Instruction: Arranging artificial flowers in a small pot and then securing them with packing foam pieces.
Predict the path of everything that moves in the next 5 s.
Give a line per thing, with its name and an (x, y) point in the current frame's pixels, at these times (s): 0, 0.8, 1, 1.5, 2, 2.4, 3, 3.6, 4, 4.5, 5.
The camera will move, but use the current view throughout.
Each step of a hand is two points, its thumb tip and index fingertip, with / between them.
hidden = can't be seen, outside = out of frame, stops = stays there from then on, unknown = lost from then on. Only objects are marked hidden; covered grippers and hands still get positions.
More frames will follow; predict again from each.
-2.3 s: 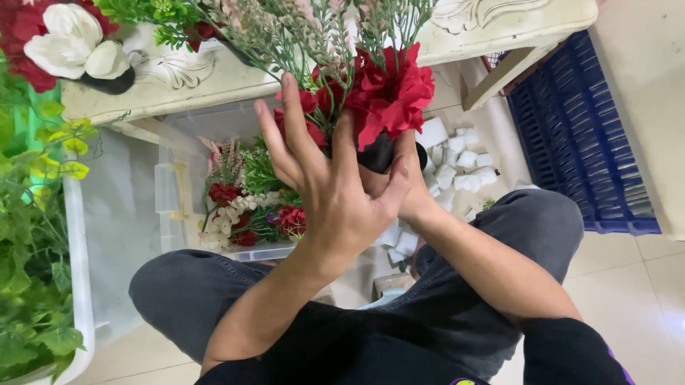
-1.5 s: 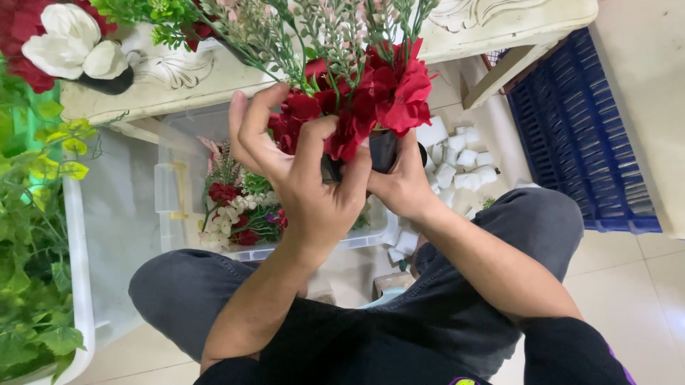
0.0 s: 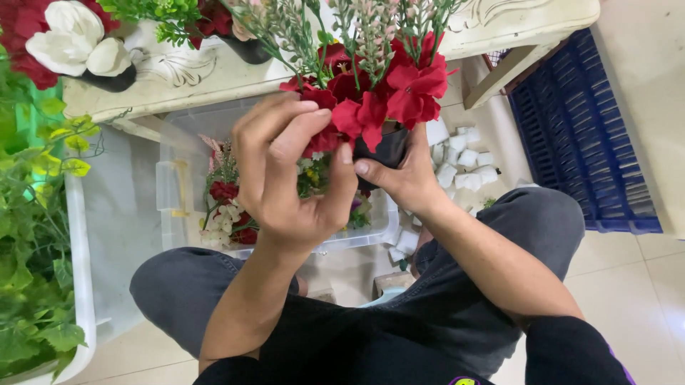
black pot of red artificial flowers: (369, 102) (376, 94) (380, 95) (385, 94) (385, 89) (379, 88) (384, 86) (388, 86) (399, 87) stops
left hand: (348, 143)/(328, 117) (353, 136)/(355, 114) (331, 126)/(334, 109) (342, 134)/(345, 103) (389, 157)/(383, 112) (366, 149)/(355, 110) (372, 148)/(364, 102) (417, 171)/(420, 118) (390, 142)/(385, 113) (360, 131)/(345, 107) (353, 122)/(342, 110)
right hand: (359, 167)/(384, 106) (361, 157)/(388, 101) (368, 157)/(390, 103) (383, 161)/(382, 109) (371, 159)/(388, 106) (363, 159)/(399, 92) (371, 156)/(394, 107) (378, 152)/(402, 104) (380, 151)/(385, 142) stops

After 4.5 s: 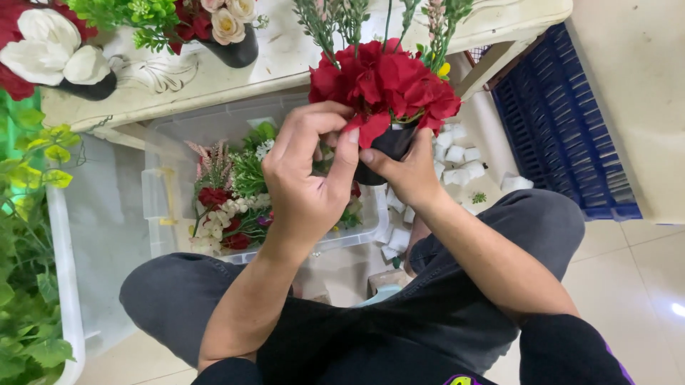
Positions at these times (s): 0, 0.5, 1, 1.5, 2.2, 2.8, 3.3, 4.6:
left hand: (344, 139)/(327, 116) (336, 130)/(324, 119) (393, 151)/(394, 121) (369, 139)/(370, 131) (387, 152)/(369, 103) (393, 145)/(383, 120) (375, 151)/(365, 125) (376, 151)/(373, 140)
right hand: (367, 157)/(372, 148) (367, 158)/(370, 145) (363, 151)/(389, 109) (363, 152)/(431, 96) (362, 155)/(430, 88) (363, 153)/(382, 118) (357, 155)/(375, 121) (376, 145)/(387, 121)

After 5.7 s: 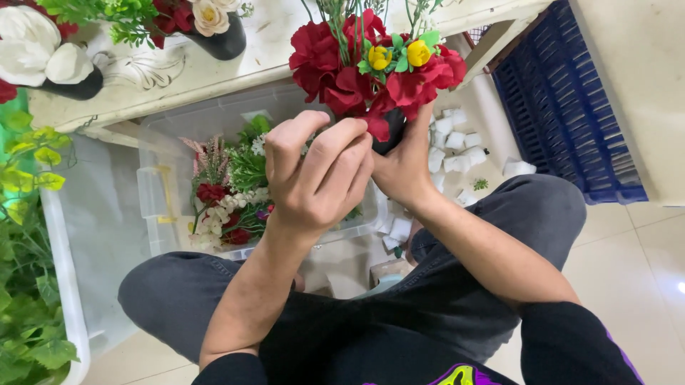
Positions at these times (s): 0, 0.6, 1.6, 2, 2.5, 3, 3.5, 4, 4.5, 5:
black pot of red artificial flowers: (375, 71) (374, 72) (365, 75) (346, 88) (347, 87) (363, 78) (363, 75) (361, 78) (371, 73) (368, 79)
left hand: (364, 130)/(368, 134) (365, 134)/(362, 133) (376, 147)/(375, 145) (366, 121)/(353, 101) (350, 134)/(359, 129) (385, 147)/(387, 155) (391, 151)/(389, 148) (352, 129)/(305, 103) (387, 140)/(296, 71) (379, 128)/(376, 102)
right hand: (360, 134)/(404, 78) (365, 137)/(401, 83) (366, 140)/(393, 89) (343, 147)/(387, 98) (350, 142)/(387, 91) (361, 140)/(400, 79) (373, 135)/(397, 81) (349, 136)/(419, 71) (339, 136)/(434, 66) (348, 134)/(428, 80)

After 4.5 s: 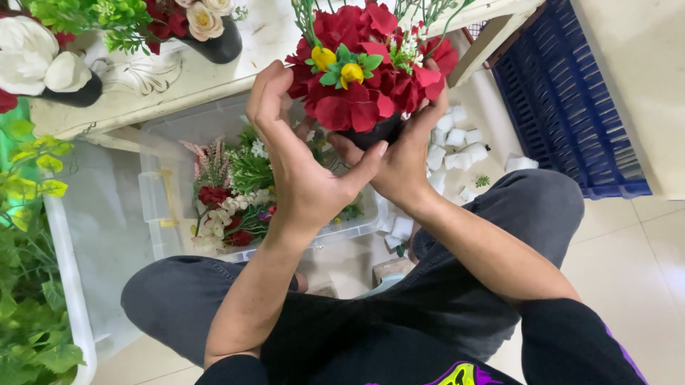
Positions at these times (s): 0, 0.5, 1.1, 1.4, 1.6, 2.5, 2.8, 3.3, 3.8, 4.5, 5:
black pot of red artificial flowers: (366, 73) (363, 79) (359, 83) (361, 81) (362, 80) (354, 87) (351, 90) (353, 86) (378, 66) (338, 71) (335, 71)
left hand: (383, 140)/(289, 73) (375, 128)/(369, 103) (370, 164)/(364, 160) (369, 167)/(361, 162) (370, 157)/(361, 148) (363, 127)/(350, 123) (354, 136)/(354, 131) (360, 133)/(341, 87) (381, 149)/(349, 86) (350, 147)/(342, 113) (339, 153)/(339, 120)
right hand: (336, 137)/(429, 65) (345, 135)/(423, 79) (344, 147)/(420, 74) (351, 133)/(422, 72) (358, 132)/(423, 71) (341, 140)/(404, 80) (337, 147)/(400, 82) (328, 148)/(408, 77) (344, 130)/(440, 69) (368, 147)/(414, 81) (322, 138)/(341, 98)

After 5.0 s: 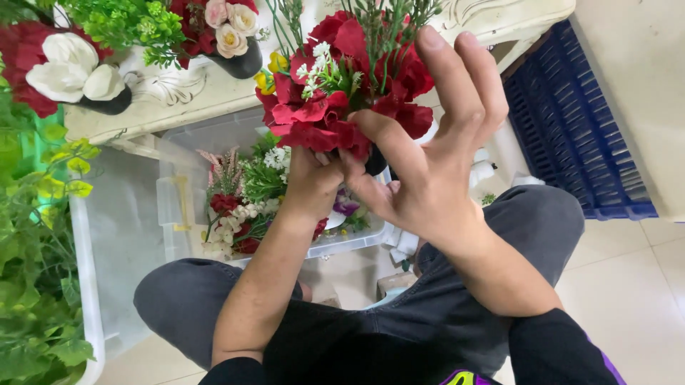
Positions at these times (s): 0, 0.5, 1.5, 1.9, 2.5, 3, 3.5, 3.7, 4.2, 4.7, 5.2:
black pot of red artificial flowers: (347, 88) (346, 88) (342, 90) (341, 85) (349, 87) (338, 87) (332, 90) stops
left hand: (349, 162)/(349, 132) (357, 160)/(350, 126) (357, 161)/(345, 120) (357, 156)/(343, 126) (362, 161)/(351, 121) (362, 153)/(342, 112) (364, 153)/(342, 114) (363, 152)/(342, 121) (365, 151)/(342, 119) (360, 163)/(318, 113) (360, 153)/(326, 112)
right hand: (334, 146)/(353, 111) (346, 153)/(355, 123) (382, 169)/(382, 133) (360, 149)/(354, 122) (365, 126)/(359, 110) (386, 117)/(384, 110) (398, 112)/(397, 103) (399, 128)/(395, 96) (363, 153)/(366, 123) (341, 163)/(342, 146) (358, 156)/(355, 134)

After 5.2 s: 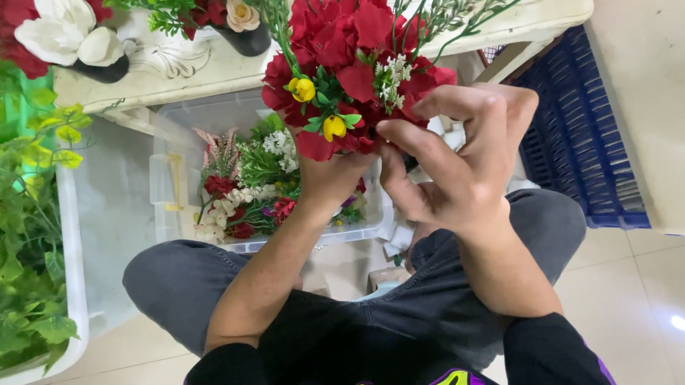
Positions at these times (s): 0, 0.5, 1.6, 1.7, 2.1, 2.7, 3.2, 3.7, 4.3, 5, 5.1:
black pot of red artificial flowers: (351, 77) (355, 78) (357, 77) (358, 78) (361, 80) (367, 86) (368, 88) (371, 84) (372, 50) (443, 5) (449, 11)
left hand: (378, 142)/(347, 96) (382, 141)/(338, 94) (384, 138)/(333, 93) (385, 137)/(335, 91) (385, 138)/(331, 92) (395, 139)/(340, 101) (393, 139)/(344, 99) (394, 142)/(370, 103) (395, 115)/(376, 79) (448, 81)/(438, 44) (436, 95)/(427, 55)
right hand: (384, 146)/(385, 122) (358, 161)/(357, 143) (362, 160)/(368, 140) (357, 151)/(364, 141) (379, 139)/(374, 119) (376, 134)/(375, 117) (386, 127)/(376, 103) (422, 97)/(420, 72) (485, 78)/(474, 77) (440, 67)/(455, 39) (435, 79)/(458, 37)

